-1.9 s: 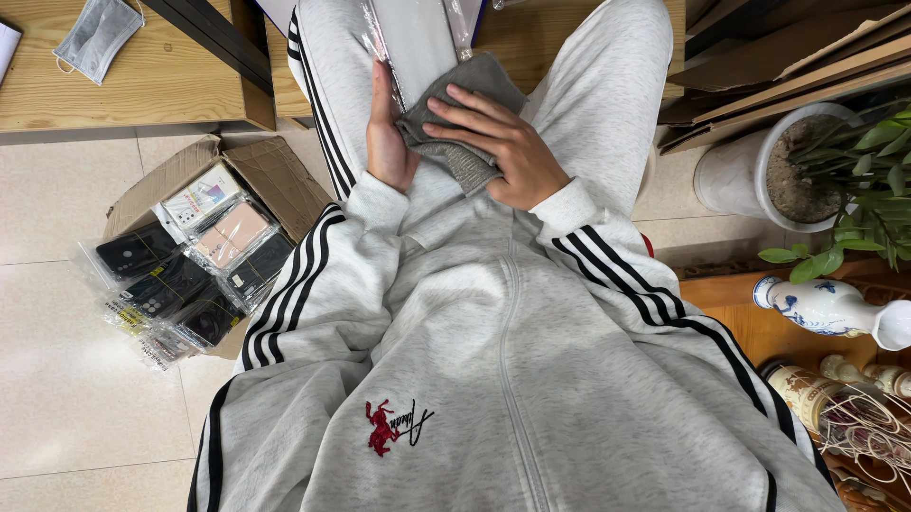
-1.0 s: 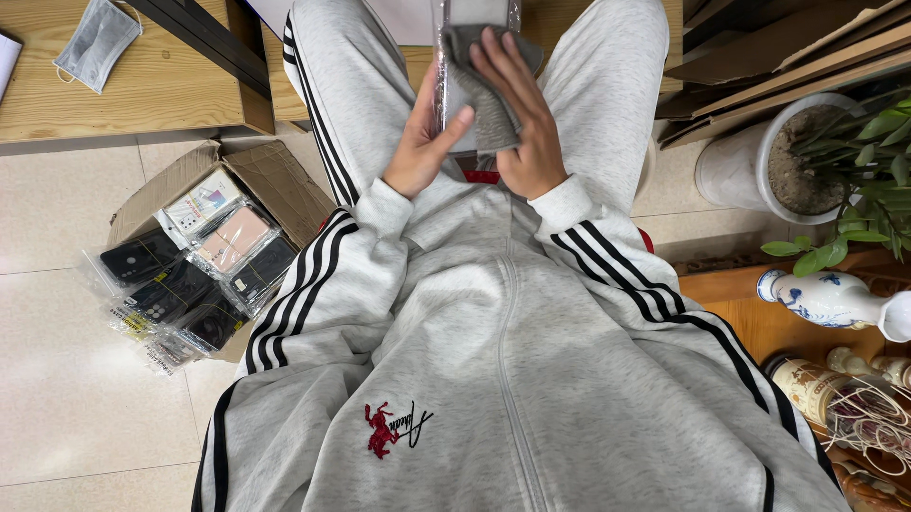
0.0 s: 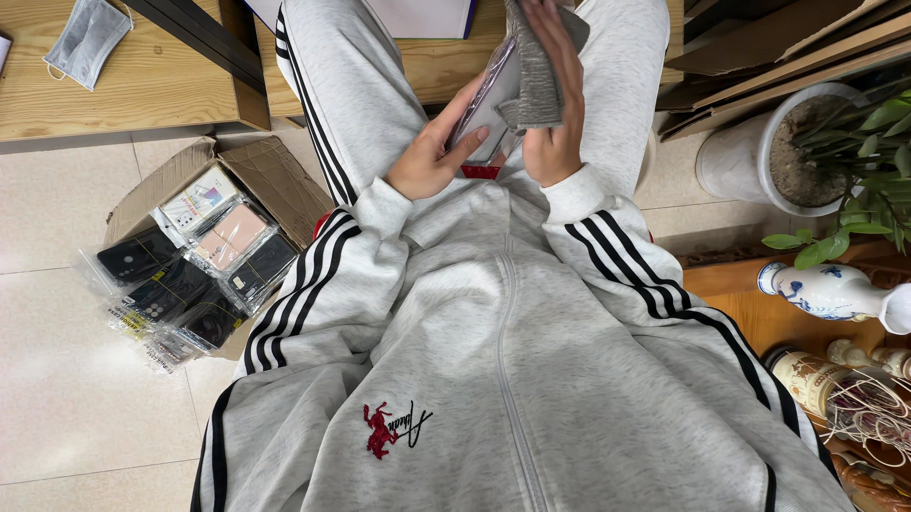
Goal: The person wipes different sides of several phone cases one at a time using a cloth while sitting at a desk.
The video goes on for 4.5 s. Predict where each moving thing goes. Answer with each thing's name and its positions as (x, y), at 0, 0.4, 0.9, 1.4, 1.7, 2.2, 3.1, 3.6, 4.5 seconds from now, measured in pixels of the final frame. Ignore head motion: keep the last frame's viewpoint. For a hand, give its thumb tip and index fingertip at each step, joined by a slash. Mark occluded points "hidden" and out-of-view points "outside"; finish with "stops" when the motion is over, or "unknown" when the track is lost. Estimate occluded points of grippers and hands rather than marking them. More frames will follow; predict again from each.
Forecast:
gray cleaning cloth: (538, 68) (547, 63) (558, 60) (517, 78) (508, 84) (500, 95) (503, 102) (497, 103) (547, 73)
purple glitter phone case in plastic sleeve: (487, 97) (493, 97) (485, 77) (447, 60) (437, 59) (417, 53) (417, 54) (437, 62) (461, 83)
left hand: (486, 132)/(486, 75) (484, 128)/(486, 73) (470, 111)/(454, 50) (442, 87)/(410, 39) (432, 85)/(394, 42) (411, 76)/(371, 41) (401, 74)/(371, 34) (426, 79)/(424, 35) (459, 95)/(449, 62)
right hand: (543, 75)/(527, 15) (556, 64)/(540, 16) (568, 76)/(569, 48) (528, 108)/(520, 81) (521, 101)/(512, 81) (509, 99)/(490, 81) (543, 100)/(537, 98) (531, 98)/(522, 90) (581, 68)/(573, 44)

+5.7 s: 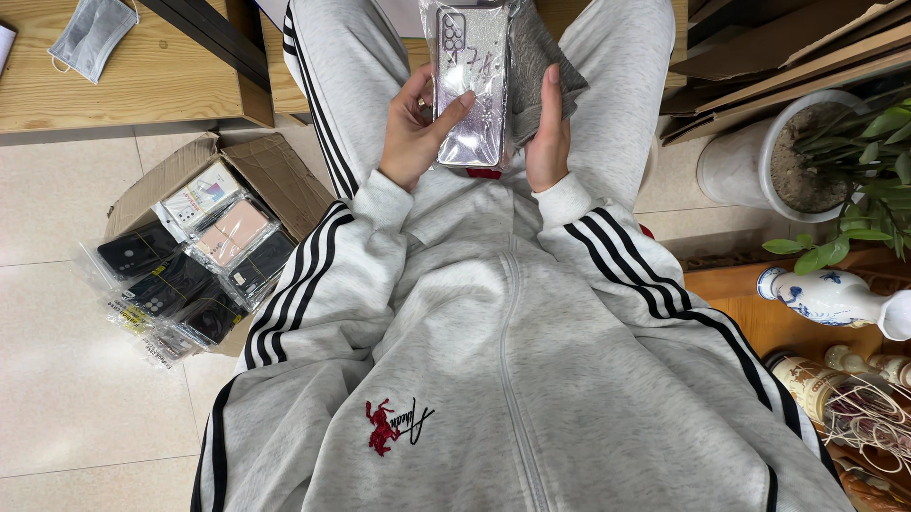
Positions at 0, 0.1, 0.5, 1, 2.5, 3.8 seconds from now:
gray cleaning cloth: (541, 71) (539, 71) (530, 76) (515, 79) (504, 113) (528, 82)
purple glitter phone case in plastic sleeve: (471, 85) (471, 86) (463, 80) (451, 75) (414, 62) (421, 63)
left hand: (470, 97)/(459, 67) (469, 97)/(458, 67) (464, 91)/(452, 62) (454, 83)/(440, 62) (420, 63)/(402, 51) (441, 80)/(418, 58)
right hand: (554, 87)/(551, 68) (547, 94)/(552, 66) (542, 85)/(541, 66) (535, 79)/(527, 61) (534, 89)/(531, 83) (587, 75)/(585, 60)

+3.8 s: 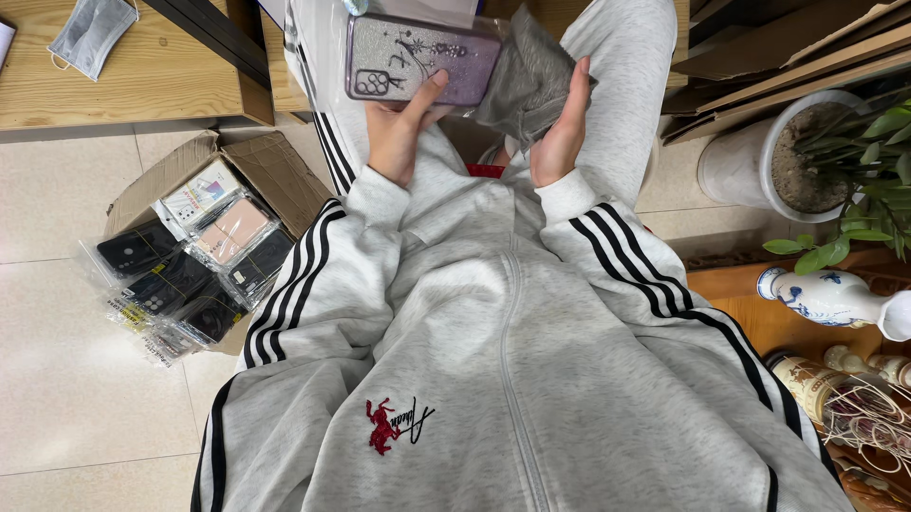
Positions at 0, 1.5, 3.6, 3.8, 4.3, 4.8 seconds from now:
gray cleaning cloth: (530, 82) (523, 111) outside outside (543, 29) (548, 40)
purple glitter phone case in plastic sleeve: (423, 63) (424, 63) hidden outside stops
left hand: (442, 80)/(420, 58) (444, 75)/(434, 72) (424, 78)/(448, 75) (434, 76)/(461, 79) stops
right hand: (588, 75)/(586, 60) (488, 93)/(490, 97) outside outside outside outside

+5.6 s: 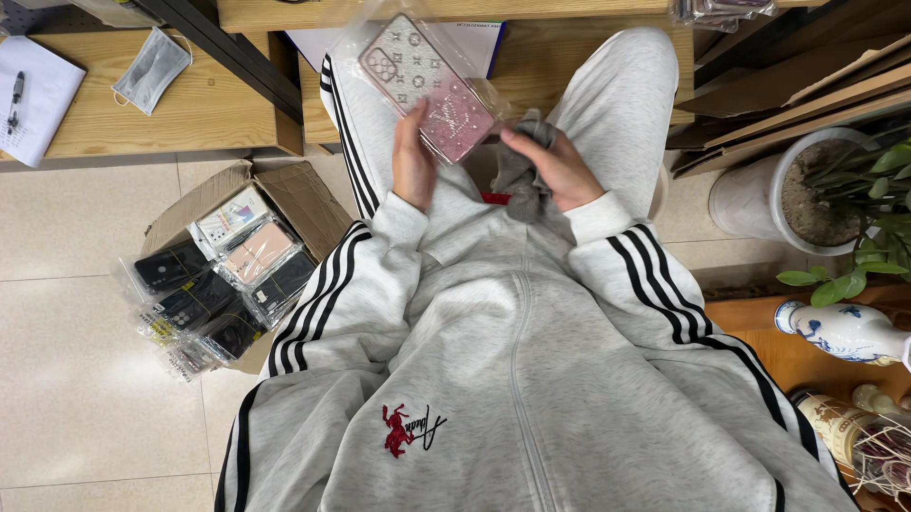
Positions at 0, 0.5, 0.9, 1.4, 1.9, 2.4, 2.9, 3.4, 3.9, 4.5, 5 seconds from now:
gray cleaning cloth: (522, 165) (577, 101) (551, 68) (499, 90) (483, 109) (474, 131) (469, 144) (470, 154) (515, 136) (547, 74) (496, 98)
pink monogram phone case in plastic sleeve: (428, 88) (452, 107) (484, 131) (482, 128) (470, 123) (452, 107) (440, 102) (433, 99) (439, 109) (474, 123) (462, 115)
left hand: (420, 107)/(424, 99) (422, 104)/(453, 90) (448, 116)/(485, 103) (454, 123)/(464, 99) (437, 115)/(463, 97) (406, 107)/(456, 90) (393, 106)/(440, 81) (386, 107)/(419, 78) (395, 104)/(444, 76) (429, 113)/(504, 113) (414, 110)/(436, 90)
right hand: (497, 132)/(502, 135) (590, 75)/(590, 67) (550, 75)/(542, 66) (486, 129)/(468, 81) (461, 162)/(445, 112) (480, 186)/(436, 141) (484, 203)/(432, 158) (476, 199)/(440, 170) (528, 127)/(511, 116) (544, 84)/(535, 65) (495, 119)/(483, 81)

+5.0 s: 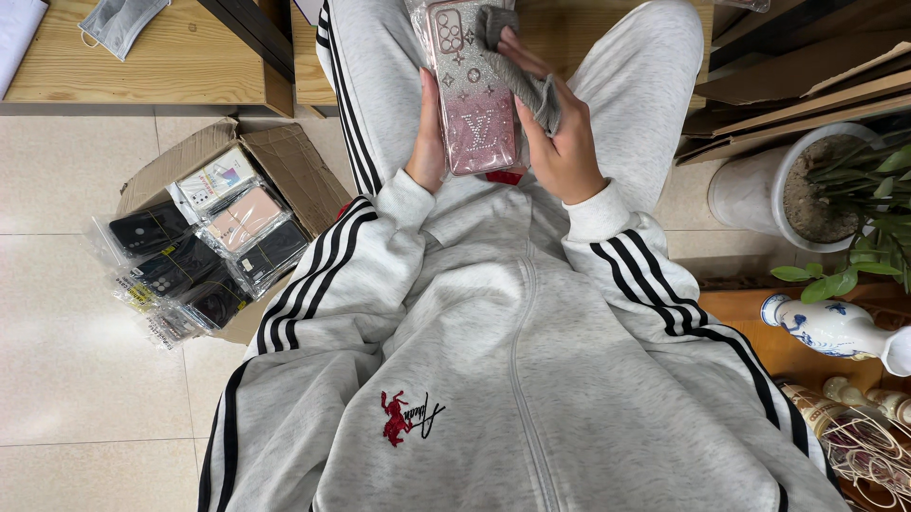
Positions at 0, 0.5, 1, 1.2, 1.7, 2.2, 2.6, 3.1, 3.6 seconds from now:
gray cleaning cloth: (518, 68) (518, 95) (524, 115) (524, 126) (525, 149) (584, 85) (561, 52) (519, 60) (546, 46)
pink monogram phone case in plastic sleeve: (473, 85) (464, 81) (460, 82) (459, 81) (460, 81) (481, 86) (500, 105) stops
left hand: (421, 76)/(444, 56) (414, 69)/(486, 55) (408, 69)/(472, 50) (407, 70)/(467, 47) (409, 71)/(469, 50) (431, 84)/(453, 65) (466, 90)/(496, 85) (479, 94)/(498, 80) (471, 90)/(529, 109)
right hand: (515, 92)/(505, 47) (519, 118)/(499, 81) (530, 126)/(505, 107) (531, 134)/(514, 120) (531, 152)/(517, 143) (618, 62)/(613, 49) (567, 55)/(554, 84) (518, 76)/(519, 37) (545, 57)/(536, 36)

